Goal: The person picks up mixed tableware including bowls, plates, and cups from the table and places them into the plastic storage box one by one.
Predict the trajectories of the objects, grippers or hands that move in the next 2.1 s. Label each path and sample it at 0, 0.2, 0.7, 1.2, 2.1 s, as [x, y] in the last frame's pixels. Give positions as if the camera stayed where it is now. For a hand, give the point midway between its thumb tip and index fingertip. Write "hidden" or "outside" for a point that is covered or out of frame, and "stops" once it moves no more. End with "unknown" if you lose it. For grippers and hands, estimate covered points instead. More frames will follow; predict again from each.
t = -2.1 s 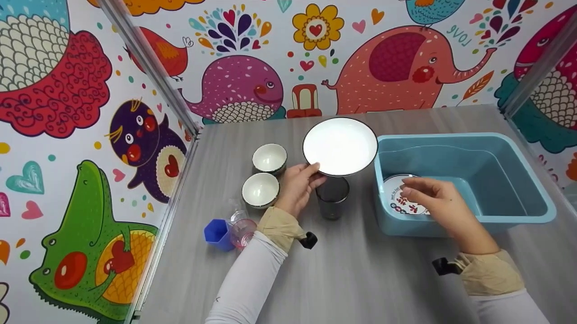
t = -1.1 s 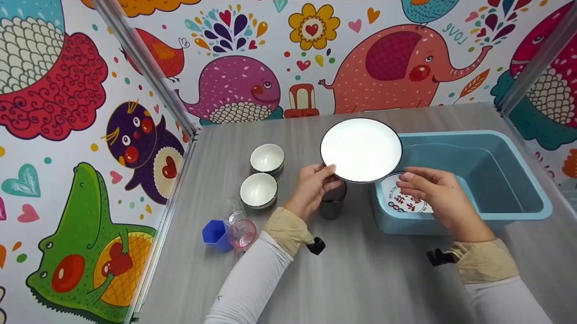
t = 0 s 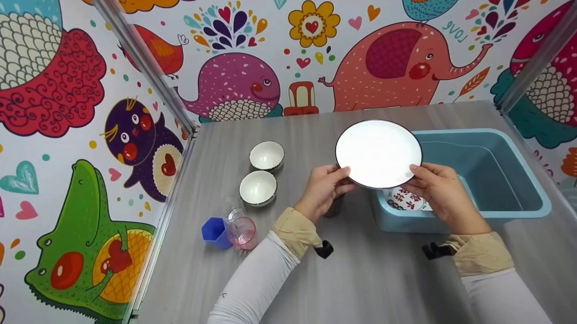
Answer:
white plate with dark rim: [379, 154] [380, 155] [381, 155] [385, 155] [398, 153]
left hand: [351, 173] [352, 174] [354, 173] [358, 174] [373, 182]
right hand: [407, 169] [408, 170] [409, 169] [415, 167] [433, 161]

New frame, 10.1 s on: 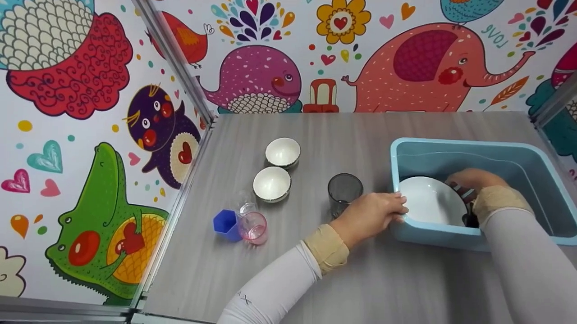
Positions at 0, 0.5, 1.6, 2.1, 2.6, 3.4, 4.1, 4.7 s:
left hand: [406, 218] [406, 218] [406, 220] [405, 220] [399, 215] [346, 186] [301, 183] [280, 181]

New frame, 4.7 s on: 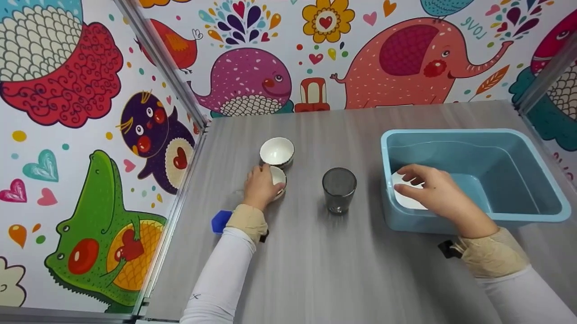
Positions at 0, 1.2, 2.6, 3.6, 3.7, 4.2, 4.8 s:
small white bowl with dark rim: [271, 183] [271, 183] [269, 183] [272, 185] [273, 184] [280, 176] [290, 169]
left hand: [275, 179] [260, 182] [252, 182] [257, 181] [258, 180] [265, 173] [275, 167]

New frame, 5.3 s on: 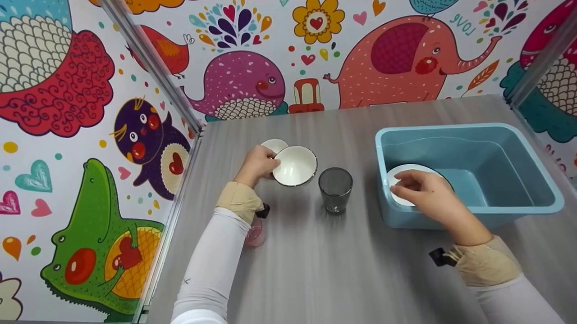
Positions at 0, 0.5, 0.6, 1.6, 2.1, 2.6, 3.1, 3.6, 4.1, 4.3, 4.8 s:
small white bowl with dark rim: [295, 167] [302, 166] [305, 166] [327, 171] [342, 175] [355, 178] [360, 182] [364, 181] [368, 178] [372, 179] [386, 173]
left hand: [280, 167] [288, 166] [290, 166] [312, 167] [326, 168] [337, 170] [343, 174] [345, 175] [347, 171] [344, 168] [338, 168]
right hand: [392, 188] [387, 185] [386, 185] [378, 180] [373, 180] [374, 181] [377, 185] [383, 182] [387, 178] [389, 176] [400, 168]

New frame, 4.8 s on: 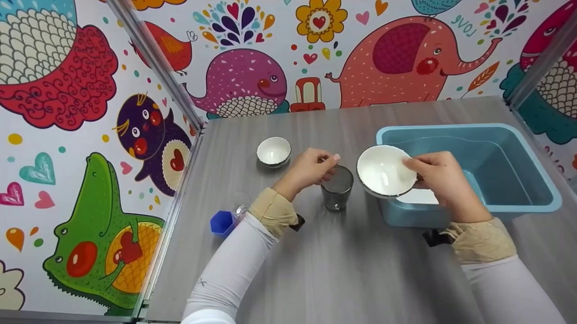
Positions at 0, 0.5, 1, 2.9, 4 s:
small white bowl with dark rim: [387, 171] [402, 166] [418, 158] [424, 161] [423, 170]
left hand: [339, 165] [332, 166] [326, 168] [298, 173] [296, 169]
right hand: [401, 166] [415, 158] [428, 149] [431, 152] [431, 161]

